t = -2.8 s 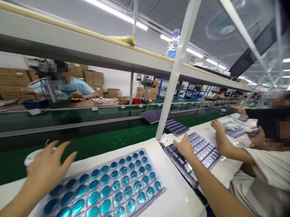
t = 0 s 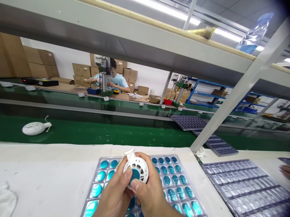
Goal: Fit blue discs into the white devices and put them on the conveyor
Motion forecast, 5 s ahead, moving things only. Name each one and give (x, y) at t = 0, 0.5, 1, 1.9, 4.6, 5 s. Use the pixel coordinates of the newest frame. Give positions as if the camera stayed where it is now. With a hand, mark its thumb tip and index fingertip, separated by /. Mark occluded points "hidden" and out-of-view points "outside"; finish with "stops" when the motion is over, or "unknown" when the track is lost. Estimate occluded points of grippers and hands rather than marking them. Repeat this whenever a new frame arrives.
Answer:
white round device: (136, 171) (114, 145) (101, 130) (80, 131) hidden hidden
white round device: hidden hidden (237, 156) (121, 164) hidden (104, 131)
white round device: hidden hidden hidden hidden (239, 159) (163, 174)
right hand: (133, 182)/(132, 156) (182, 166)/(184, 152) (225, 155)/(235, 152) (141, 172)/(141, 172) (234, 155)/(241, 154) (159, 187)/(171, 150)

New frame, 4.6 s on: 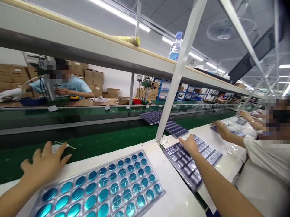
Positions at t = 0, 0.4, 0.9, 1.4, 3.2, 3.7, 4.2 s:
white round device: (184, 139) (108, 181) (71, 183) (81, 188) (90, 189) (60, 173) (32, 158)
white round device: hidden hidden hidden hidden hidden (182, 140) (175, 143)
right hand: (183, 137)/(187, 135) (114, 194)/(127, 152) (105, 203)/(104, 201) (97, 192)/(97, 191) (82, 207)/(91, 180) (169, 139)/(173, 134) (168, 143)/(180, 133)

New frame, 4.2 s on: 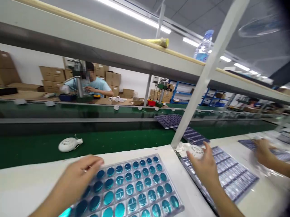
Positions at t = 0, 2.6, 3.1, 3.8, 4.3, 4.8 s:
white round device: (196, 151) (118, 192) (70, 182) outside stops
white round device: hidden (210, 149) (210, 149) (144, 176) (104, 179) (112, 181)
right hand: (186, 150)/(201, 141) (101, 210)/(108, 181) (192, 144)/(195, 141) (140, 188)/(155, 151) outside outside

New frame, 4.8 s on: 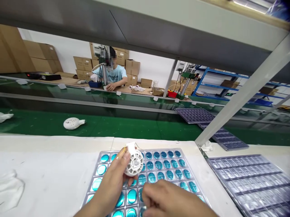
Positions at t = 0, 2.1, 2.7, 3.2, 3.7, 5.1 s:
white round device: (133, 162) (92, 123) stops
white round device: hidden hidden (106, 146) (115, 154) (116, 159) (114, 120)
blue disc: hidden hidden (132, 157) (127, 158) (126, 161) hidden
left hand: (133, 151)/(138, 150) (137, 156)/(138, 154) (105, 137)/(114, 138) (116, 144)/(124, 140) (119, 148)/(129, 144) (119, 124)/(114, 121)

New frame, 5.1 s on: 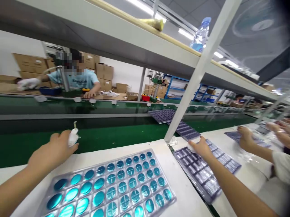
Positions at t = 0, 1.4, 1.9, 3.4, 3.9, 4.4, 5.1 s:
white round device: (195, 143) (31, 189) (42, 191) (51, 208) (58, 157) (61, 137) outside
white round device: hidden hidden hidden (191, 148) (191, 148) (194, 144) (61, 183)
blue disc: hidden (85, 182) (83, 185) (77, 201) hidden hidden hidden
left hand: (80, 141)/(73, 138) (68, 166)/(83, 165) (74, 170)/(90, 163) (83, 203)/(88, 173) unknown
right hand: (192, 138)/(195, 136) (89, 178)/(92, 179) (87, 180)/(88, 181) (77, 198)/(81, 178) (123, 161)/(128, 147) (185, 141)/(195, 135) (98, 210)/(92, 208)

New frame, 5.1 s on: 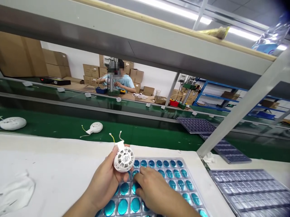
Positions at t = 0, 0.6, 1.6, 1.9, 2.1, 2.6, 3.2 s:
white round device: (124, 159) (133, 169) (142, 184) (135, 176) (128, 158) (118, 131) (105, 132)
white round device: hidden hidden (246, 182) (246, 182) (246, 182) (249, 179) (123, 153)
blue disc: hidden (139, 177) (141, 195) (133, 182) hidden hidden hidden
left hand: (120, 146)/(130, 146) (133, 155)/(139, 154) unknown
right hand: (138, 192)/(133, 188) (141, 179)/(141, 180) (142, 190)/(135, 168) (153, 164)/(142, 154) (200, 156)/(198, 149) (233, 170)/(255, 168) (141, 189)/(138, 191)

